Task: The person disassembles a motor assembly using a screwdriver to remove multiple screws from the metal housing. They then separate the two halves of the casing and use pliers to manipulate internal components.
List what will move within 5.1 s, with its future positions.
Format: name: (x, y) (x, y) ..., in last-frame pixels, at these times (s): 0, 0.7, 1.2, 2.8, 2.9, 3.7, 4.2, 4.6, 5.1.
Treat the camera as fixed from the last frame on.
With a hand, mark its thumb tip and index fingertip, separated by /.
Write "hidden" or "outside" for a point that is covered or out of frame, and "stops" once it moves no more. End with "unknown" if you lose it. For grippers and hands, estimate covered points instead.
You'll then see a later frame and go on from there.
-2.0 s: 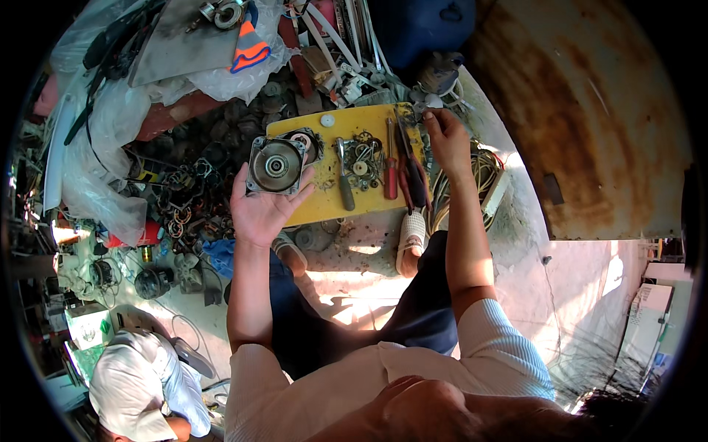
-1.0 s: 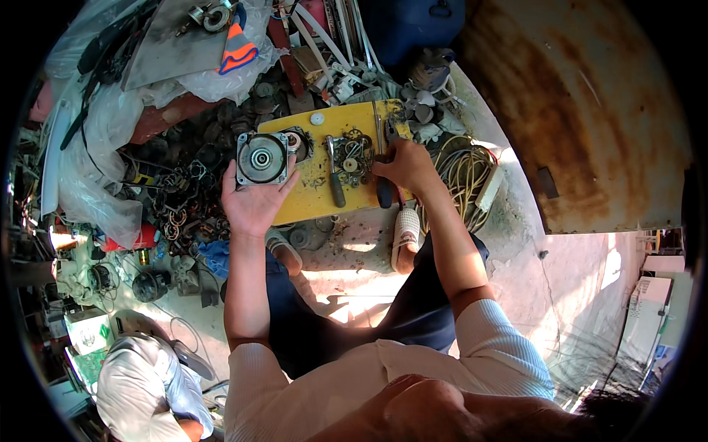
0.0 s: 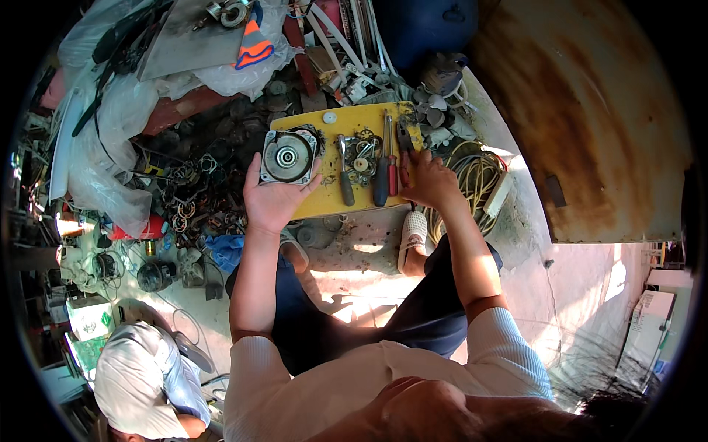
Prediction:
square metal motor housing half with bearing: (288, 157) (263, 168) (265, 176) (252, 195) (249, 199) (223, 195) (223, 193) (241, 182) (290, 200)
red-handled pliers: (406, 152) (382, 146) (331, 195) (321, 222) (321, 227) (338, 267) (346, 261) (369, 147) (406, 137)
left hand: (256, 155)/(290, 139) (256, 157)/(290, 140) (266, 167)/(294, 149) (302, 213)/(299, 160) (296, 220)/(296, 164) (231, 200)/(259, 153) (214, 179)/(266, 149) (224, 167)/(273, 148) (298, 183)/(298, 185)
right hand: (403, 195)/(416, 153) (380, 178)/(372, 163) (341, 213)/(334, 213) (338, 226)/(331, 238) (337, 229)/(331, 243) (348, 280)/(346, 282) (349, 270)/(332, 263) (387, 163)/(378, 154) (404, 154)/(420, 140)

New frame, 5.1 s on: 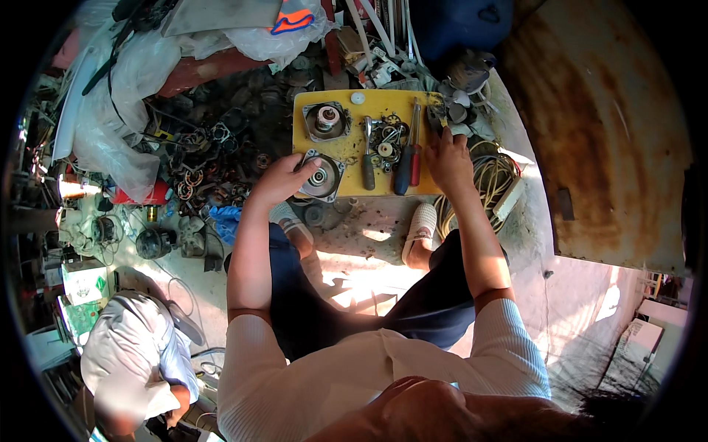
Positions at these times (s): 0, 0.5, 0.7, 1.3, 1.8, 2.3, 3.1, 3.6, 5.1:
metal motor housing half with white hub: (326, 120) (326, 120) (322, 122) (340, 116) (352, 117) (341, 114) (353, 115) (355, 115) (320, 110)
left hand: (318, 161)/(316, 163) (325, 153)/(295, 105) (328, 150)/(301, 100) (341, 146)/(321, 95) (338, 113)/(333, 104) (334, 116)/(333, 112) (342, 135)/(335, 113) (339, 137)/(336, 117) (319, 111)/(311, 109)
right hand: (428, 145)/(445, 133) (426, 141)/(439, 132) (419, 129)/(425, 117) (376, 118)/(370, 114) (371, 118)/(367, 116) (385, 109)/(373, 110) (389, 112)/(377, 114) (388, 111)/(373, 115) (393, 127)/(398, 120)

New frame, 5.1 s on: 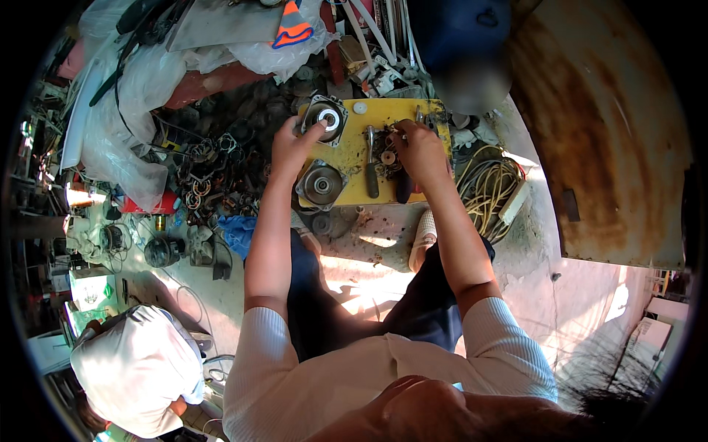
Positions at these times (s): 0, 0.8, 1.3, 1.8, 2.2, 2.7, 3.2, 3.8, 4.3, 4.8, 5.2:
square metal motor housing half with bearing: (321, 185) (321, 185) (321, 185) (322, 185) (321, 186) (330, 177) (352, 153) (332, 120) (292, 135) (284, 142) (280, 141)
black-handled screwdriver: (404, 182) (404, 182) (404, 182) (404, 182) (403, 182) (417, 179) (428, 170) (419, 145) (261, 163) (296, 167) (303, 167)
red-handled screwdriver: (414, 179) (414, 179) (414, 179) (419, 176) (421, 174) (424, 172) (425, 176) (421, 169) (417, 163) stops
left hand: (323, 122)/(315, 120) (323, 126)/(309, 124) (317, 134)/(300, 123) (329, 196)/(298, 156) (328, 206)/(306, 162) (333, 195)/(314, 148) (350, 174)/(335, 124) (310, 123)/(325, 102) (260, 114)/(310, 105) (256, 121)/(301, 110) (255, 120)/(304, 107)
right hand: (396, 135)/(400, 128) (427, 111)/(429, 108) (449, 108)/(452, 106) (399, 170)/(422, 156) (399, 173)/(417, 148) (406, 160)/(420, 153) (405, 123)/(406, 127) (401, 113)/(394, 118) (372, 166)/(366, 138) (386, 186)/(376, 162) (389, 188)/(378, 163)

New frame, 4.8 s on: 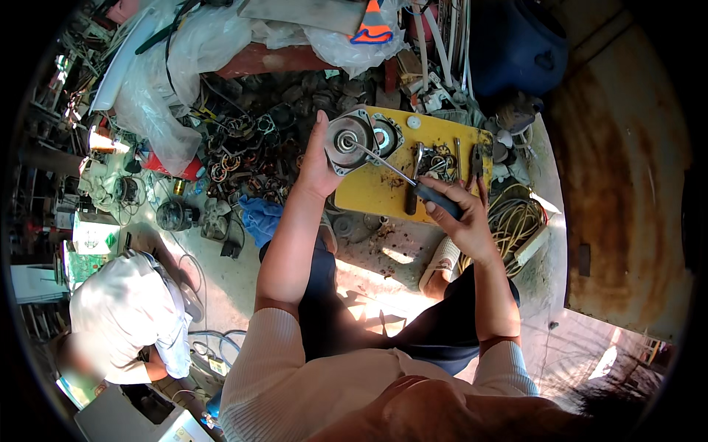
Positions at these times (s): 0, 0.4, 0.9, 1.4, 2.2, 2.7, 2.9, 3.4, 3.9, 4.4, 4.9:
square metal motor housing half with bearing: (348, 141) (347, 141) (354, 141) (361, 138) (363, 139) (366, 141) (369, 143) (365, 143) (358, 145) (354, 144) (365, 141)
black-handled screwdriver: (424, 191) (425, 194) (422, 197) (414, 207) (414, 205) (429, 206) (431, 208) (408, 214) (404, 210) (411, 210) (411, 212)
left hand: (311, 111)/(357, 110) (312, 110)/(361, 108) (338, 117)/(365, 109) (342, 112)/(371, 105) (334, 115)/(367, 106) (351, 118)/(375, 105) (361, 124)/(379, 108) (343, 125)/(368, 110) (333, 124)/(361, 117) (328, 122)/(361, 112) (340, 120)/(370, 109)
right hand: (428, 207)/(423, 181) (430, 209)/(425, 183) (424, 213)/(420, 186) (419, 210)/(404, 188) (413, 212)/(401, 188) (438, 205)/(416, 187) (441, 205)/(419, 187) (404, 224)/(399, 196) (400, 222)/(398, 193) (415, 214)/(398, 194) (405, 219)/(398, 190)

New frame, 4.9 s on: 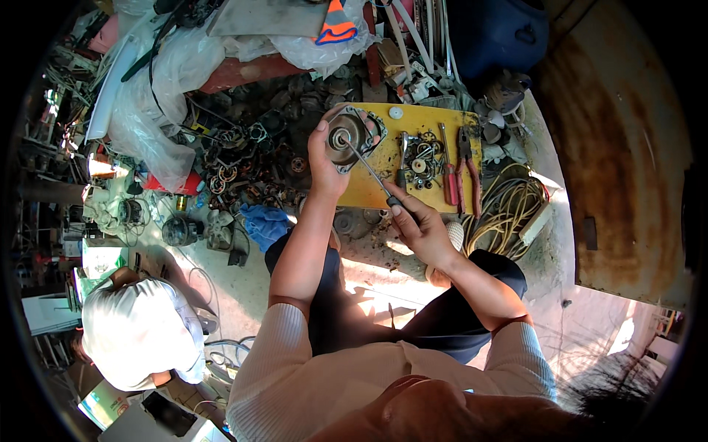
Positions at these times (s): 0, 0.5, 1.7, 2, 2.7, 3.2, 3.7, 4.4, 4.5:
square metal motor housing half with bearing: (345, 138) (351, 141) (389, 172) (404, 171) (396, 161) (390, 159) (389, 155) (397, 153) (396, 153)
black-handled screwdriver: (394, 201) (391, 205) (468, 175) (490, 190) (479, 191) (474, 187) (475, 181) (477, 183) (487, 181)
left hand: (317, 122)/(346, 107) (324, 123)/(354, 110) (376, 131)/(415, 142) (394, 133)/(425, 145) (375, 121)/(416, 134) (365, 119)/(413, 130) (363, 117)/(404, 123) (379, 121)/(403, 125) (379, 121)/(401, 126)
right hand: (392, 210)/(383, 182) (390, 215)/(381, 186) (474, 189)/(470, 170) (496, 203)/(491, 182) (487, 205)/(482, 180) (482, 200)/(476, 178) (481, 190)/(472, 173) (481, 194)/(479, 173) (492, 195)/(492, 174)

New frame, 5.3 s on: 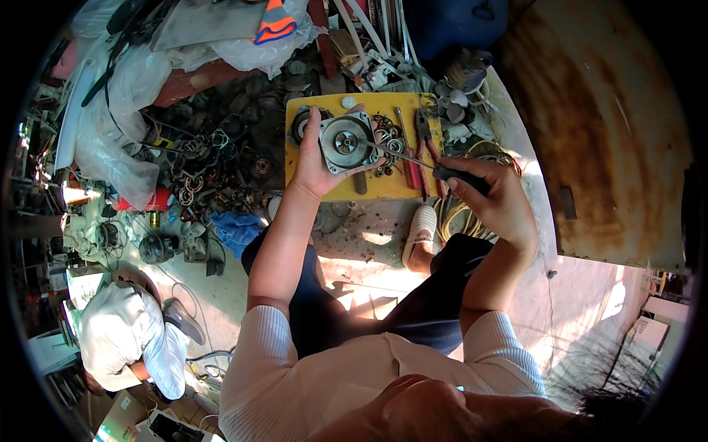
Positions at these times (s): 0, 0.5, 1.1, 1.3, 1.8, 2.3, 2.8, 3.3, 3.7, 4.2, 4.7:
square metal motor housing half with bearing: (347, 143) (346, 143) (349, 163) (347, 152) (341, 152) (335, 153) (320, 140) (320, 142) (327, 147) (327, 147) (336, 154)
black-handled screwdriver: (444, 172) (431, 165) (429, 179) (424, 175) (418, 171) (413, 184) (403, 171) (415, 166) (413, 176) (427, 169) (429, 175)
left hand: (310, 106)/(362, 108) (306, 108)/(356, 104) (327, 115)/(374, 125) (318, 111)/(369, 120) (320, 112)/(360, 120) (311, 115)/(353, 120) (275, 112)/(331, 100) (279, 113)/(330, 100) (291, 115)/(341, 106) (295, 117)/(341, 105) (306, 124)/(353, 115)
right hand: (453, 183)/(447, 160) (440, 177)/(433, 156) (437, 189)/(429, 167) (434, 187)/(426, 165) (433, 180)/(423, 161) (426, 193)/(417, 172) (410, 178)/(404, 162) (422, 180)/(417, 156) (421, 184)/(416, 167) (437, 184)/(430, 160) (436, 186)/(428, 165)

